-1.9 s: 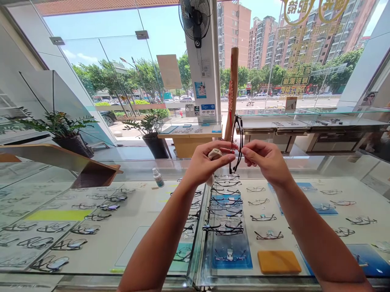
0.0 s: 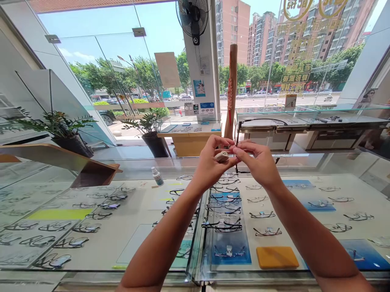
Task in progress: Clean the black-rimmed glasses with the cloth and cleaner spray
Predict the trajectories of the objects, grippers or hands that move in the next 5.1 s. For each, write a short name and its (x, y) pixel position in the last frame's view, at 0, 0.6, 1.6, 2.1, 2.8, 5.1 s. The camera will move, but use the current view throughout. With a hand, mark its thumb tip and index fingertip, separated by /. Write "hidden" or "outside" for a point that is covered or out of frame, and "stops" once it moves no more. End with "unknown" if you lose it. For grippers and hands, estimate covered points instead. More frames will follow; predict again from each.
black-rimmed glasses: (239, 144) (253, 137) (250, 138) (252, 144) (236, 179) (251, 169)
beige cleaning cloth: (221, 157) hidden (225, 200) stops
small cleaner spray bottle: (157, 176) (157, 176) (157, 176) (151, 164) (209, 178) (159, 179)
left hand: (243, 158)/(228, 146) (241, 180)/(237, 179) (167, 174)/(156, 172) (163, 164)/(160, 161) (210, 168)/(214, 178) unknown
right hand: (233, 148)/(230, 151) (246, 140)/(243, 144) (245, 144)/(242, 144) (248, 150)/(245, 151) (233, 180)/(231, 185) (254, 164)/(249, 166)

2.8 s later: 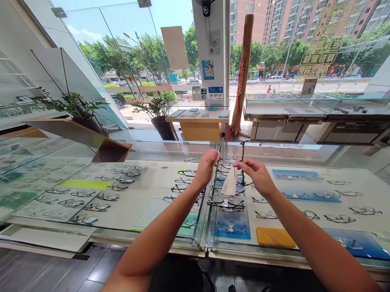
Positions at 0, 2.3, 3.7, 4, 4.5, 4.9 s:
black-rimmed glasses: (242, 163) (259, 154) (259, 153) (257, 155) (254, 160) (255, 159)
beige cleaning cloth: (230, 183) (230, 183) (226, 168) (227, 167) (232, 176) (235, 172)
small cleaner spray bottle: (216, 158) (167, 157) stops
right hand: (239, 164)/(236, 169) (263, 150)/(256, 152) (263, 151)/(255, 153) (261, 152)/(253, 154) (255, 159)/(248, 162) (257, 156)/(249, 159)

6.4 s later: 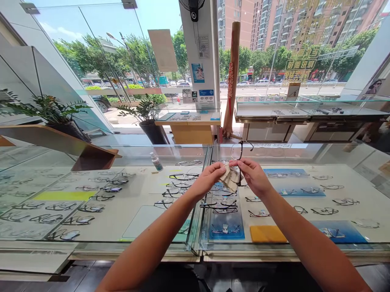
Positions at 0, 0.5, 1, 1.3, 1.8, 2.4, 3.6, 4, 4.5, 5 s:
black-rimmed glasses: (238, 161) (235, 164) (235, 161) (236, 161) (235, 161) (234, 161) (232, 163) (236, 165) (229, 171) (226, 173)
beige cleaning cloth: (230, 178) (230, 179) (230, 179) (228, 179) (230, 177) (230, 177) (230, 180) (225, 171) (219, 172) (217, 168)
left hand: (228, 169)/(222, 174) (228, 174)/(226, 184) (235, 174)/(224, 171) (234, 170)/(236, 169) (235, 175)/(236, 177) (233, 173)/(236, 173) (230, 166)/(235, 169) (220, 161)/(229, 168) (225, 169)/(226, 171) (227, 167)/(221, 170)
right hand: (238, 162)/(232, 166) (234, 165)/(229, 168) (236, 164)/(232, 165) (236, 165)/(232, 168) (235, 163)/(232, 167) (235, 162)/(230, 164) (232, 166)/(233, 168) (236, 166)/(236, 170) (230, 175)/(232, 178) (225, 178)/(226, 183)

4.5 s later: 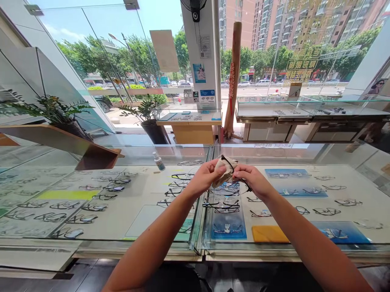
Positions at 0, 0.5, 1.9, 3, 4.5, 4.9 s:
black-rimmed glasses: (232, 170) (229, 172) (233, 170) (243, 160) (269, 139) (255, 116)
beige cleaning cloth: (222, 171) (220, 168) (223, 166) (219, 158) (235, 177) (199, 137)
left hand: (228, 168)/(229, 170) (230, 167)/(224, 169) (227, 170)/(226, 168) (209, 153)/(215, 149) (228, 162)/(233, 168) (221, 123)/(209, 128)
right hand: (233, 174)/(235, 178) (228, 178)/(229, 182) (233, 175)/(235, 180) (241, 162)/(241, 166) (267, 137)/(265, 140) (259, 120)/(261, 126)

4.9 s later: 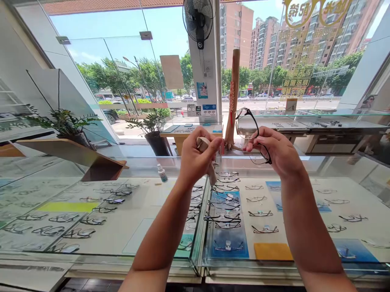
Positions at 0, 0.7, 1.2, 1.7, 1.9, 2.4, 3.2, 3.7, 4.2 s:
black-rimmed glasses: (253, 136) (241, 152) (228, 135) stops
beige cleaning cloth: (206, 154) (216, 155) (195, 146) (194, 146) (194, 146) (199, 145) (201, 145) (198, 147) (199, 148)
left hand: (225, 142)/(214, 146) (239, 164)/(230, 136) (222, 145)/(202, 126) (220, 142)/(201, 126) (221, 143)/(202, 125) (220, 142)/(205, 123) (222, 141)/(206, 123) (224, 143)/(205, 126) (223, 142)/(206, 126)
right hand: (256, 139)/(258, 144) (245, 150)/(249, 156) (264, 135)/(267, 139) (240, 148)/(252, 129) (241, 147)/(251, 128) (244, 145)/(253, 127) (245, 145)/(251, 128) stops

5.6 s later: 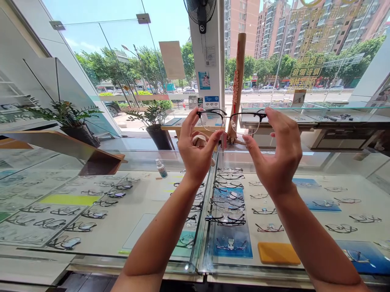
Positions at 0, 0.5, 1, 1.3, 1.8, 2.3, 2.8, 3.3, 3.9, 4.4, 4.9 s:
black-rimmed glasses: (229, 119) (233, 123) (238, 127) (239, 127) (237, 126) (239, 130) (235, 127) (245, 132) (243, 131) (221, 140) hidden
beige cleaning cloth: (200, 140) (201, 147) (204, 148) (204, 147) (204, 145) (205, 150) (208, 153) (212, 177) (211, 177) (136, 172) (111, 212)
left hand: (222, 131)/(200, 107) (224, 135)/(196, 110) (229, 140)/(203, 115) (231, 139)/(205, 115) (234, 139)/(207, 113) (236, 145)/(205, 121) (226, 133)/(206, 116) (231, 136)/(239, 138) (234, 137)/(240, 145) (128, 185)/(153, 158) outside/(12, 267)
right hand: (250, 138)/(262, 107) (267, 130)/(265, 113) (277, 121)/(269, 120) (278, 120)/(268, 120) (279, 119)/(268, 119) (278, 120)/(266, 121) (275, 124)/(264, 120) (246, 144)/(244, 141) (243, 144)/(242, 144) (228, 152)/(228, 152) (195, 177)/(198, 176)

